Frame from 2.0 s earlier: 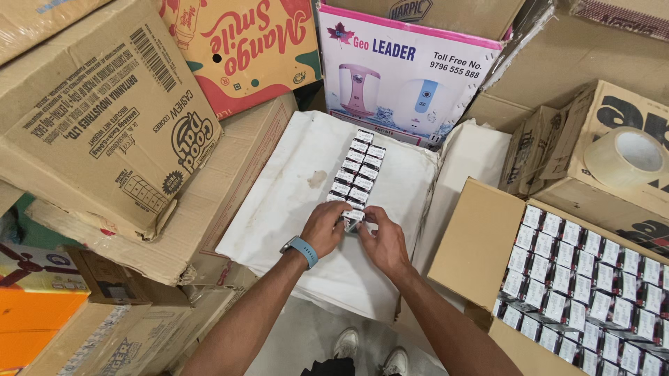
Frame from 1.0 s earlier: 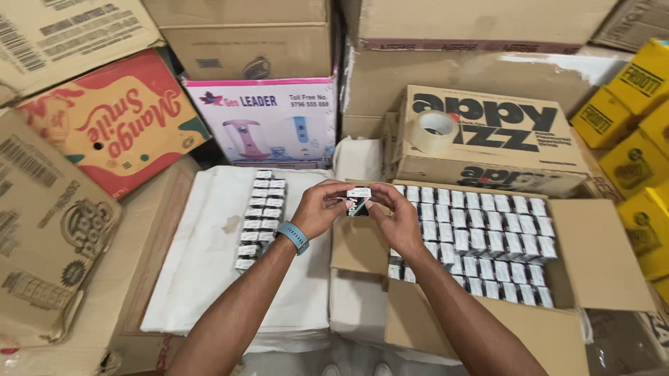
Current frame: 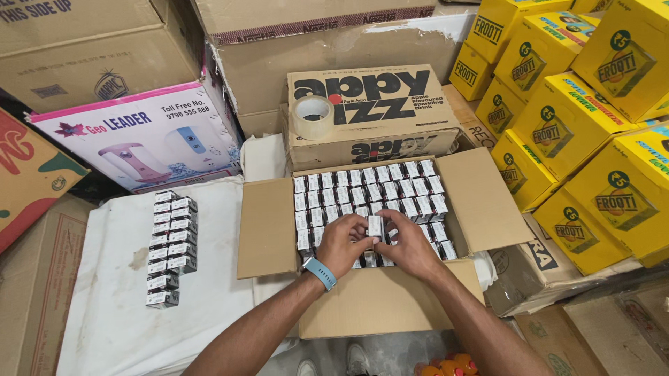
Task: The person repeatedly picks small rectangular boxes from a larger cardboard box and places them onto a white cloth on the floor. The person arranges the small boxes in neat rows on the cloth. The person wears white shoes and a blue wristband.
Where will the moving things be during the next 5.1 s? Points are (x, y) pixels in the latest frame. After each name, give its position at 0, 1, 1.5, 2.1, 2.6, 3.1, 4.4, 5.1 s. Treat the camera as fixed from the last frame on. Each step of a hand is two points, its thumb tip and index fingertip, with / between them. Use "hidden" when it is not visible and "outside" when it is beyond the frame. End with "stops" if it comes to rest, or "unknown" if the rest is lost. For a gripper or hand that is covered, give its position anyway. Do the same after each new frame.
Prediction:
small black box with white label: (374, 226) (366, 231) (357, 242) stops
small black box with white label: (178, 263) (178, 263) (178, 263) (178, 263) (178, 263) (178, 263) (161, 249) (225, 209)
left hand: (376, 239)/(367, 225) (364, 246)/(361, 236) (350, 234)/(352, 221) (221, 229)/(216, 198) (110, 278)/(103, 246) (141, 277)/(143, 256) (132, 261)/(138, 243) (197, 220)/(200, 199)
right hand: (374, 246)/(378, 215) (373, 247)/(373, 216) (370, 227)/(372, 198) (269, 215)/(273, 187) (155, 249)/(158, 219) (164, 267)/(163, 245) (149, 258)/(143, 239) (218, 220)/(213, 196)

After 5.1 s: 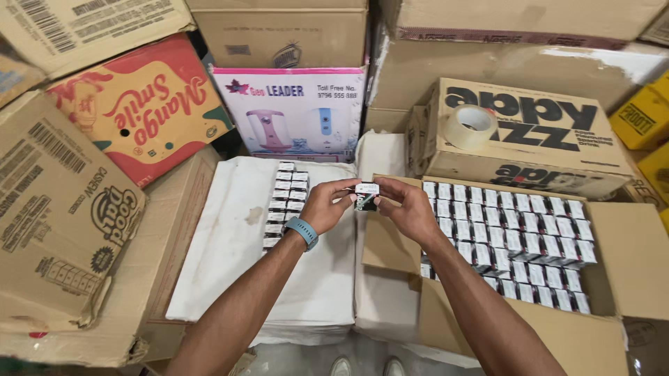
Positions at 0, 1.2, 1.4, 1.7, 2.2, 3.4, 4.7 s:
small black box with white label: (367, 193) (535, 257) (530, 256) (526, 261) (517, 261) hidden hidden
left hand: (354, 197)/(360, 178) (555, 274)/(558, 241) (549, 272)/(555, 243) (544, 276)/(546, 247) (526, 274)/(534, 236) (460, 235)/(465, 192) (272, 227)/(278, 211)
right hand: (376, 203)/(375, 179) (559, 280)/(554, 239) (542, 280)/(541, 239) (543, 279)/(539, 248) (538, 280)/(532, 250) (518, 236)/(513, 200) (296, 226)/(297, 208)

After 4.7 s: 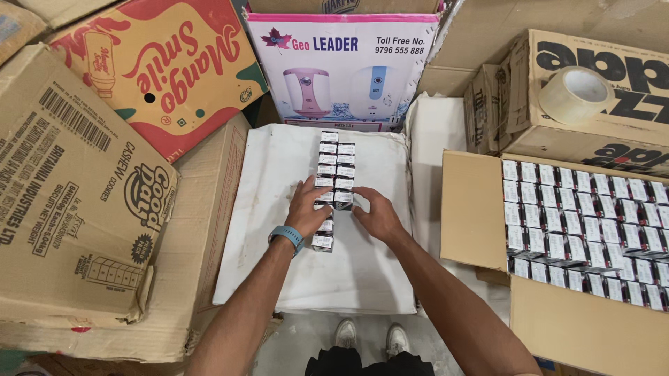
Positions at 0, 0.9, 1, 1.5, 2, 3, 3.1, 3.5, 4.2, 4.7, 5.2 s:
small black box with white label: (343, 198) (354, 187) (359, 178) (416, 161) (567, 198) (661, 262) (648, 263) (629, 259) (637, 261) (626, 263) (626, 263)
left hand: (328, 209)/(332, 189) (340, 199)/(347, 178) (347, 191)/(352, 168) (405, 168)/(409, 150) (564, 214)/(572, 183) outside outside (663, 277)/(665, 255) outside (656, 240)/(657, 187) (487, 221)/(489, 167)
right hand: (355, 208)/(355, 187) (361, 198)/(367, 178) (367, 190)/(373, 169) (427, 177)/(436, 149) (604, 218)/(615, 190) outside outside outside outside outside (563, 222)/(562, 178)

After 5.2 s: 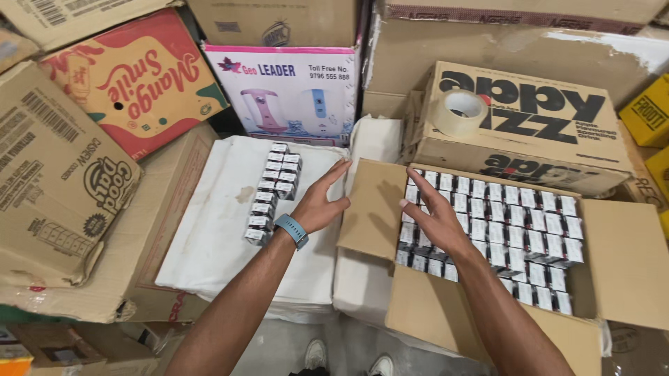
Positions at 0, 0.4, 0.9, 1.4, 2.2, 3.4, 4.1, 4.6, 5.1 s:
small black box with white label: (254, 235) (254, 235) (254, 235) (253, 241) (268, 193) (545, 236) (545, 263) (536, 263) (534, 265)
left hand: (345, 201)/(351, 159) (258, 195)/(258, 164) (239, 228)/(237, 209) (244, 246)/(247, 232) (252, 196)/(256, 181) (548, 249)/(531, 228) (540, 271)/(535, 268) (532, 270)/(527, 265) (505, 256)/(526, 244)
right hand: (403, 204)/(410, 170) (304, 200)/(310, 167) (256, 225)/(261, 208) (253, 251)/(259, 231) (271, 206)/(274, 185) (560, 265)/(575, 225) (552, 282)/(550, 251) (542, 281)/(542, 256) (550, 277)/(548, 252)

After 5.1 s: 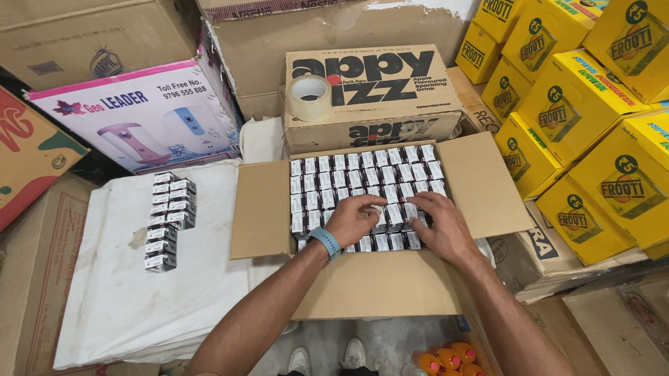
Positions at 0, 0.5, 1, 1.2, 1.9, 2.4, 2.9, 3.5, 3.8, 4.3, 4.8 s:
small black box with white label: (155, 262) (155, 262) (155, 262) (154, 263) (152, 264) (152, 270) (141, 250) (219, 198) (307, 195) (418, 201) (450, 210)
left hand: (372, 216)/(387, 200) (308, 217)/(308, 175) (180, 235)/(174, 195) (133, 248)/(128, 211) (137, 275)/(139, 259) (145, 282)/(146, 263) (134, 261)/(134, 242) (206, 205)/(210, 184) (296, 199)/(302, 178) (405, 204)/(409, 184) (442, 220)/(437, 203)
right hand: (413, 222)/(407, 201) (355, 204)/(356, 176) (227, 219)/(230, 189) (176, 238)/(175, 205) (149, 271)/(146, 253) (141, 278)/(138, 260) (134, 260)/(131, 240) (232, 211)/(229, 185) (318, 209)/(319, 183) (428, 217)/(435, 192) (443, 231)/(457, 199)

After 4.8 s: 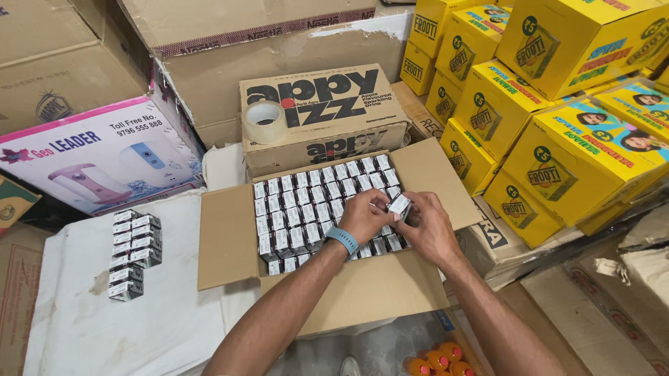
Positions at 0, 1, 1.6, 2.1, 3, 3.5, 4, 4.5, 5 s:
small black box with white label: (399, 207) (389, 214) stops
small black box with white label: (120, 290) (120, 290) (120, 290) (120, 290) (120, 290) (119, 291) (125, 300) (116, 277) (155, 222)
left hand: (395, 218)/(389, 203) (383, 224)/(384, 213) (336, 207)/(339, 177) (240, 225)/(235, 188) (74, 297)/(71, 266) (90, 309)/(89, 287) (104, 313)/(100, 297) (91, 289)/(90, 273) (127, 236)/(124, 217)
right hand: (396, 227)/(405, 197) (399, 227)/(384, 203) (369, 202)/(366, 173) (277, 211)/(273, 176) (106, 274)/(101, 249) (109, 301)/(115, 276) (109, 307)/(110, 291) (97, 289)/(100, 269) (140, 237)/(145, 213)

